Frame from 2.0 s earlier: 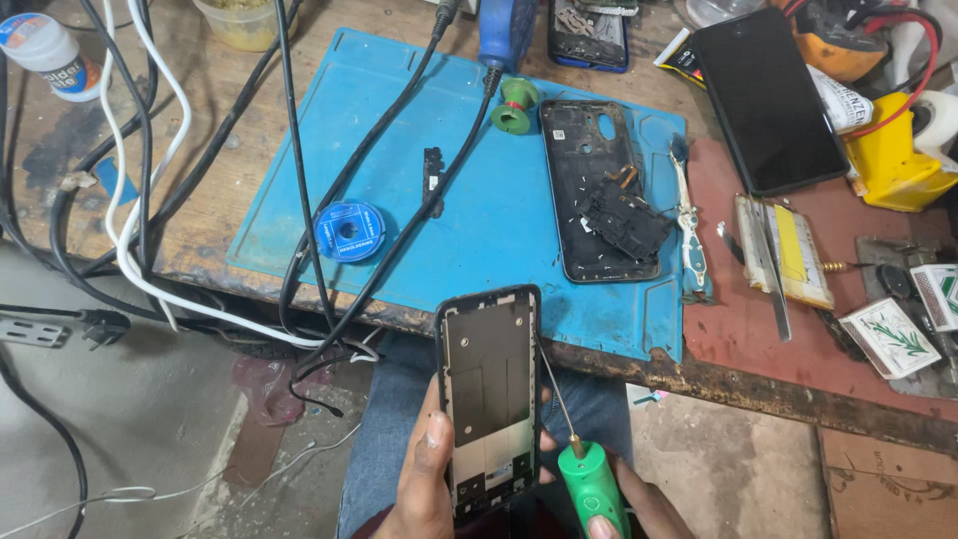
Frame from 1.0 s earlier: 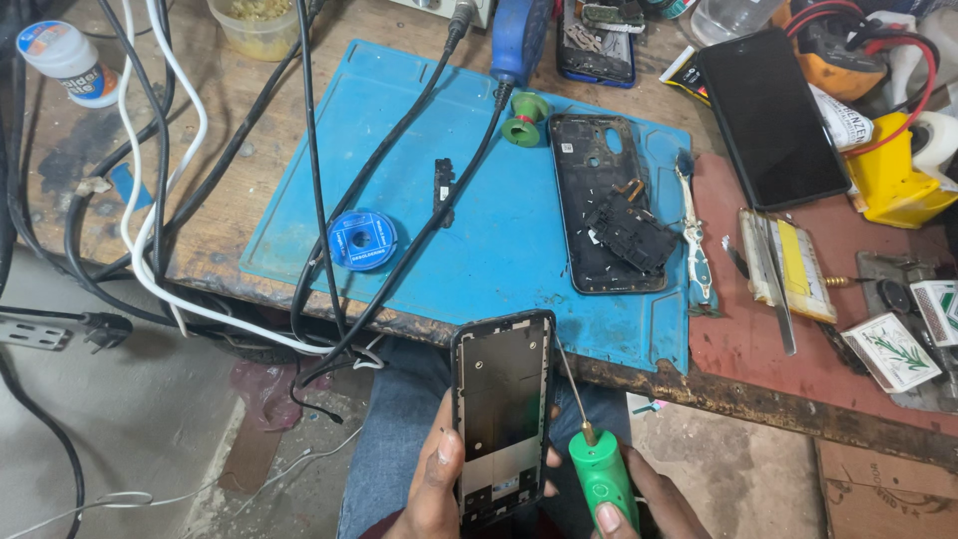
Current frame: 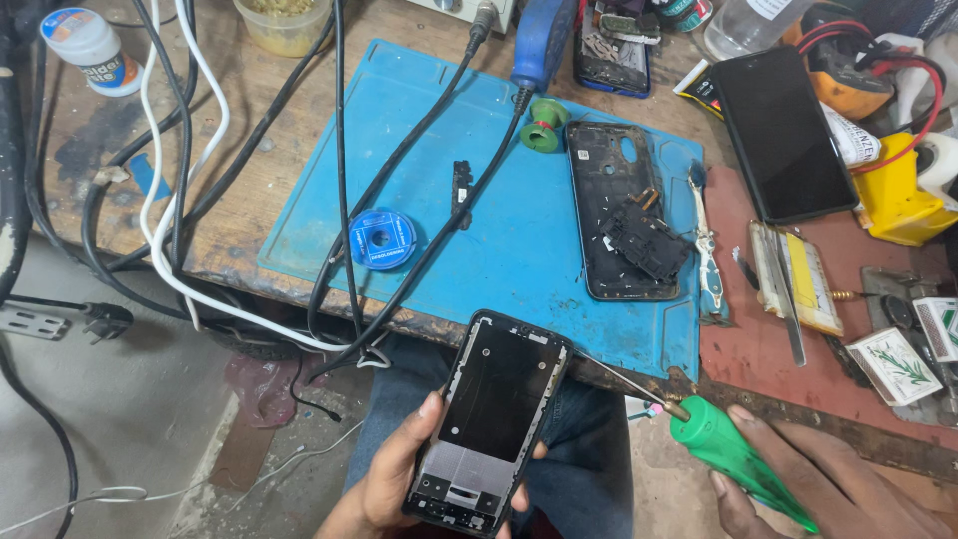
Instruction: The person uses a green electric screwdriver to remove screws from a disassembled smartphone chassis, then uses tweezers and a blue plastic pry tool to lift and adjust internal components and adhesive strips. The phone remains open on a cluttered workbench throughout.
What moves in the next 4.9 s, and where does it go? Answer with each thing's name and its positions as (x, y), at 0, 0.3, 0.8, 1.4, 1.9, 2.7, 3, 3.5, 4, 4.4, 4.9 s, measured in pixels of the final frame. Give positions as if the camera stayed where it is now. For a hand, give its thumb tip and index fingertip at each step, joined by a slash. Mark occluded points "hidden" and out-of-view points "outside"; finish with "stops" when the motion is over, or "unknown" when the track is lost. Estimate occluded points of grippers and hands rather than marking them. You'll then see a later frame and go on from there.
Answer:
black smartphone chassis frame: (488, 424) (489, 421) (483, 422) (487, 422) (487, 422) (488, 426) (521, 472) (500, 442) (526, 253) (497, 222) (435, 220)
green electric screwdriver: (733, 457) (742, 433) (728, 439) (731, 430) (727, 428) (740, 448) (722, 442) (720, 381) (669, 401) (672, 457) (617, 472)
left hand: (428, 388)/(522, 394) (427, 387)/(520, 393) (426, 390)/(512, 388) (428, 388)/(514, 389) (427, 387)/(521, 391) (429, 392)/(520, 395) (476, 439)/(534, 432) (320, 380)/(476, 385) (455, 303)/(591, 266) (422, 267)/(553, 217) (381, 301)/(498, 209)
right hand: (729, 479)/(745, 412) (748, 456)/(767, 396) (735, 463)/(741, 401) (734, 458)/(743, 392) (729, 461)/(739, 391) (731, 463)/(749, 397) (654, 483)/(681, 404) (644, 396)/(674, 348) (610, 388)/(630, 341) (672, 474)/(661, 396) (613, 494)/(628, 424)

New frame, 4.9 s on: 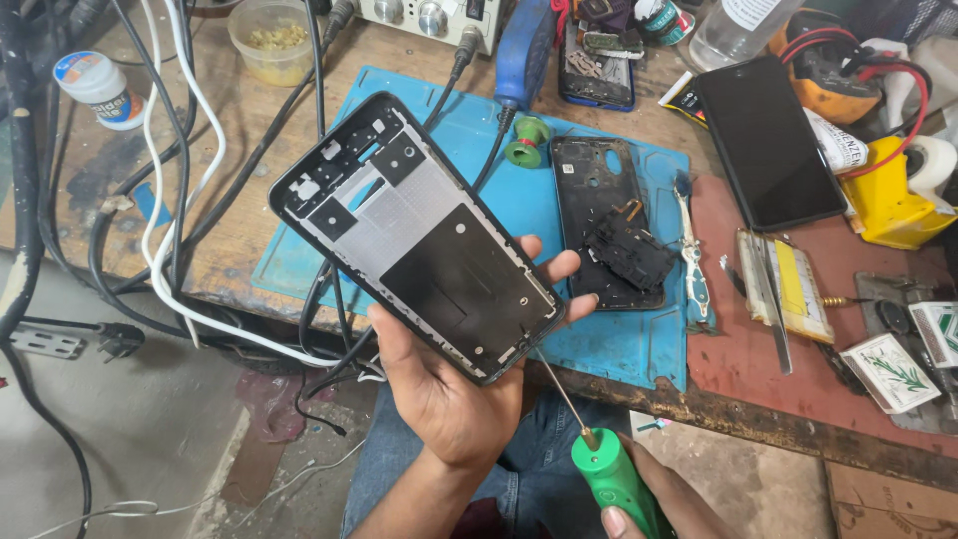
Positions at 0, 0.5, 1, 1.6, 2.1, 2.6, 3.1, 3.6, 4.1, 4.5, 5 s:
black smartphone chassis frame: (418, 238) (404, 252) (383, 406) (385, 406) (382, 407) (384, 319) (394, 299) (400, 303) (435, 292) (458, 316) (468, 329)
green electric screwdriver: (618, 485) (617, 484) (561, 502) (563, 504) (566, 502) (591, 499) (598, 502) (591, 505) (599, 511) (595, 503) (589, 483)
left hand: (366, 318)/(479, 225) (349, 339)/(463, 238) (473, 409)/(454, 289) (469, 411)/(460, 292) (469, 409)/(466, 290) (398, 386)/(467, 283) (315, 370)/(456, 270) (326, 379)/(458, 272) (353, 339)/(505, 272) (373, 357)/(529, 299) (381, 366)/(542, 324)
right hand: (615, 507)/(628, 435) (609, 503)/(629, 444) (561, 533)/(581, 466) (568, 529)/(595, 471) (572, 525)/(594, 466) (589, 519)/(622, 461) (597, 517)/(625, 464) (593, 520)/(617, 467) (599, 526)/(622, 469) (597, 522)/(614, 466) (592, 502)/(605, 441)

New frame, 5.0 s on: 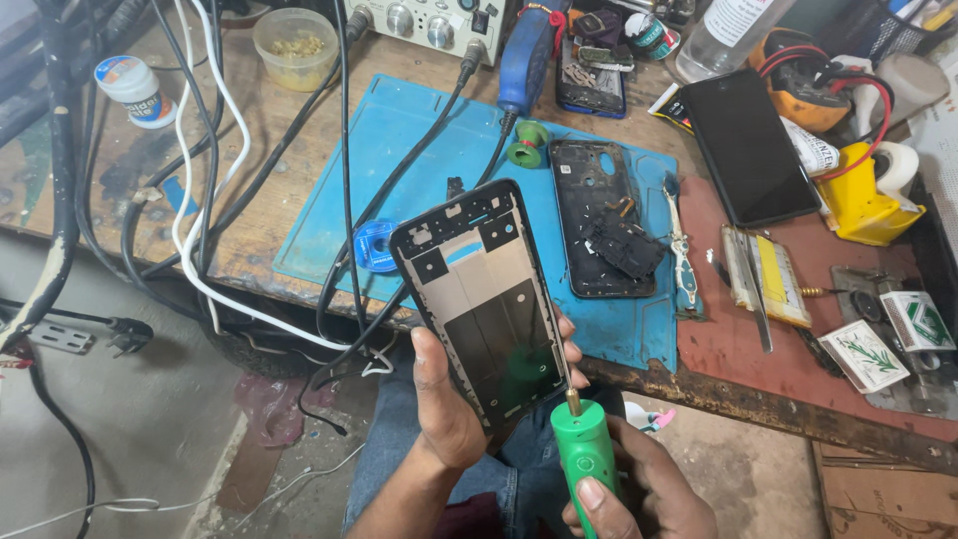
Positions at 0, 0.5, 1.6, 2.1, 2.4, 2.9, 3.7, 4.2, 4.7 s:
black smartphone chassis frame: (481, 304) (488, 306) (486, 312) (510, 361) (520, 405) (518, 369) (513, 356) (518, 376) (458, 373)
green electric screwdriver: (588, 466) (591, 452) (864, 327) (822, 325) stops
long metal tweezers: (754, 290) (754, 290) (754, 290) (754, 290) (865, 333) (724, 412) (584, 273) (577, 277) (631, 317)
left hand: (402, 334)/(547, 304) (405, 337)/(548, 309) (416, 343)/(538, 303) (437, 344)/(559, 353) (457, 374)/(552, 372) (454, 339)/(557, 354) (455, 322)/(551, 351) (455, 352)/(551, 359) (304, 369)/(466, 343)
right hand: (591, 479)/(603, 427) (597, 465)/(609, 412) (851, 330)/(916, 321) (754, 320)/(791, 304) (858, 373)/(872, 360) (676, 382)/(671, 354) (510, 259)/(532, 245) (497, 270)/(517, 252) (557, 300)/(571, 281)

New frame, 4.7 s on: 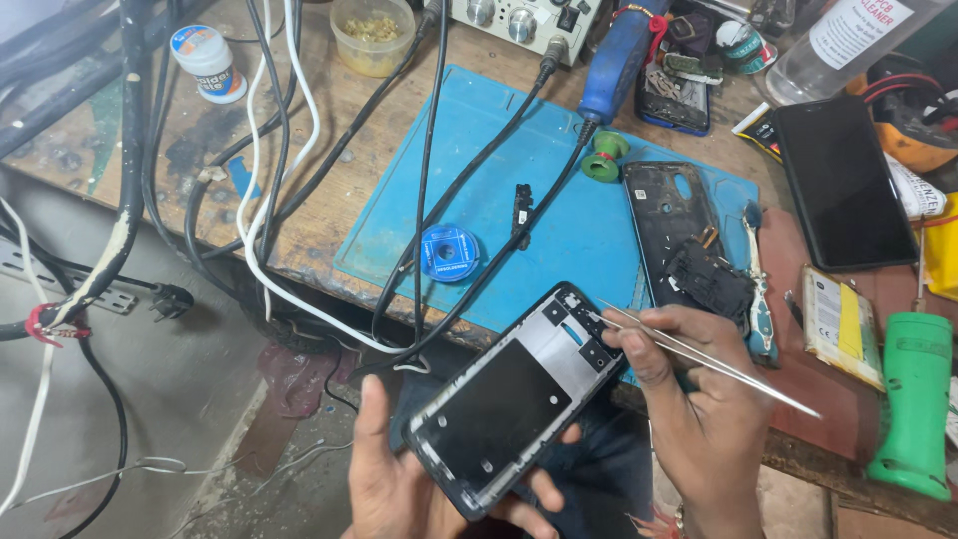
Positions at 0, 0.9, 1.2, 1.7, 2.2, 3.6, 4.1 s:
black smartphone chassis frame: (519, 401) (555, 323) (556, 324) (561, 318) (553, 317) (565, 323) (561, 322)
long metal tweezers: (709, 361) (760, 420) (778, 408) (780, 395) (770, 381) (798, 387) (789, 358)
left hand: (360, 380)/(528, 368) (518, 366)/(515, 357) (539, 373)/(499, 376) (659, 419)/(607, 294) (643, 411)/(603, 295) (648, 418)/(618, 315) (645, 405)/(614, 313)
right hand: (633, 335)/(648, 315) (692, 381)/(713, 364) (709, 376)/(749, 365) (711, 360)/(732, 352) (703, 348)/(726, 343) (703, 361)/(756, 352) (690, 344)/(731, 327)

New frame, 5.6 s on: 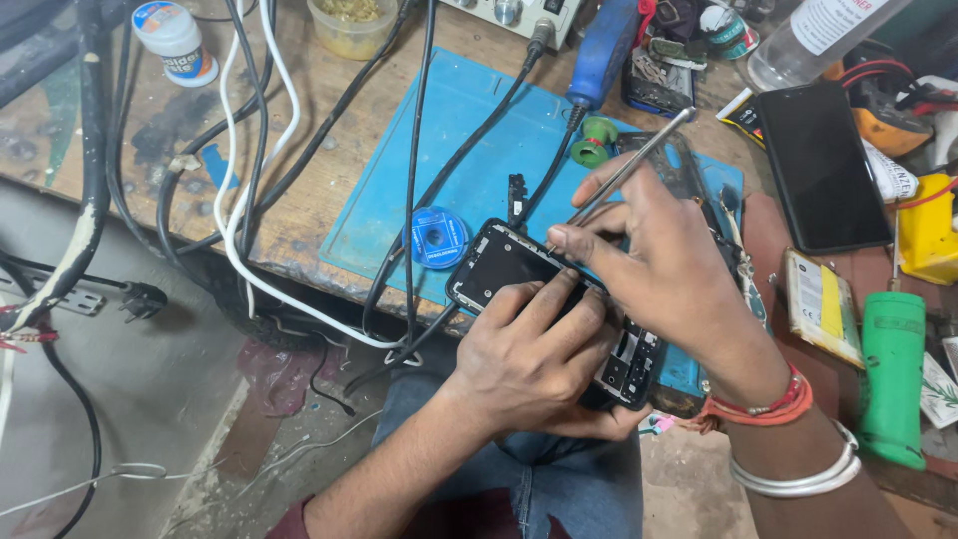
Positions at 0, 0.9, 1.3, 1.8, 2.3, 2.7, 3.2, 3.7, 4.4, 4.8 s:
long metal tweezers: (621, 178) (566, 156) (570, 150) (571, 155) (571, 153) (575, 144) (572, 145) (628, 182) (569, 153) (569, 146)
left hand: (642, 398)/(607, 317) (637, 392)/(594, 328) (645, 395)/(606, 317) (642, 401)/(598, 320) (639, 397)/(602, 326) (639, 394)/(604, 316) (638, 399)/(600, 321) (638, 401)/(595, 331) (628, 394)/(597, 341) (634, 402)/(593, 340)
right hand: (557, 237)/(593, 192) (497, 209)/(524, 167) (499, 201)/(531, 165) (497, 203)/(529, 169) (495, 197)/(527, 165) (504, 196)/(538, 164) (505, 194)/(540, 160) (551, 233)/(595, 198) (492, 211)/(526, 173) (496, 204)/(532, 167)

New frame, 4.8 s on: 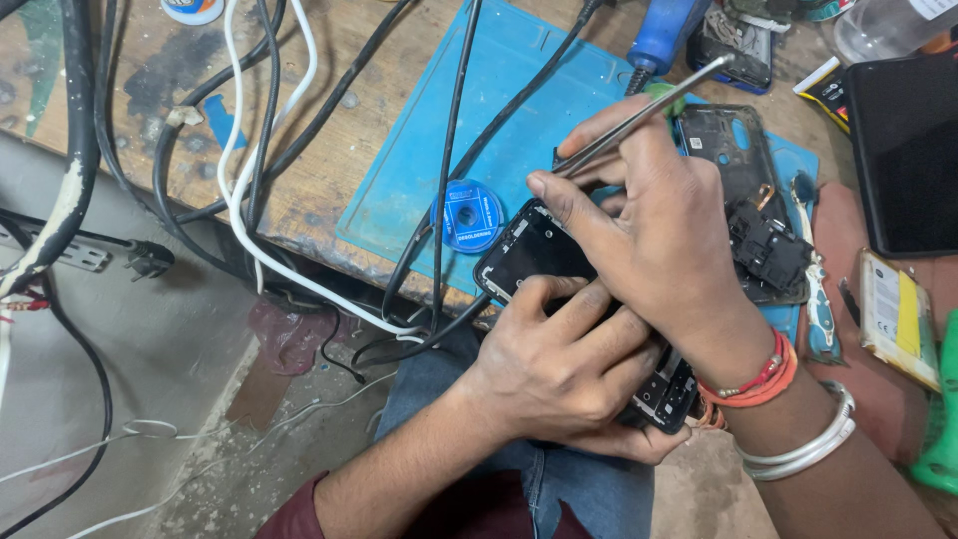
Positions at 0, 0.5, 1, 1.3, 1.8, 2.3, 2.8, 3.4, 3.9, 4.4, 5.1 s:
long metal tweezers: (633, 121) (632, 127) (701, 208) (649, 271) (639, 265) (638, 266) (638, 270) (632, 283) (637, 278) (637, 276) (637, 189)
left hand: (677, 422)/(635, 349) (687, 422)/(644, 344) (677, 419)/(644, 332) (677, 418)/(633, 346) (677, 410)/(640, 338) (678, 414)/(642, 341) (674, 422)/(641, 340) (636, 387)/(629, 349) (662, 418)/(640, 345) (679, 432)/(645, 346) (683, 434)/(636, 353)
right hand: (537, 186)/(584, 144) (533, 195)/(573, 157) (597, 185)/(605, 163) (612, 258)/(617, 215) (614, 267)/(614, 234) (619, 264)/(613, 236) (618, 266)/(614, 237) (610, 282)/(605, 255) (617, 274)/(613, 245) (609, 274)/(613, 242) (588, 213)/(615, 180)

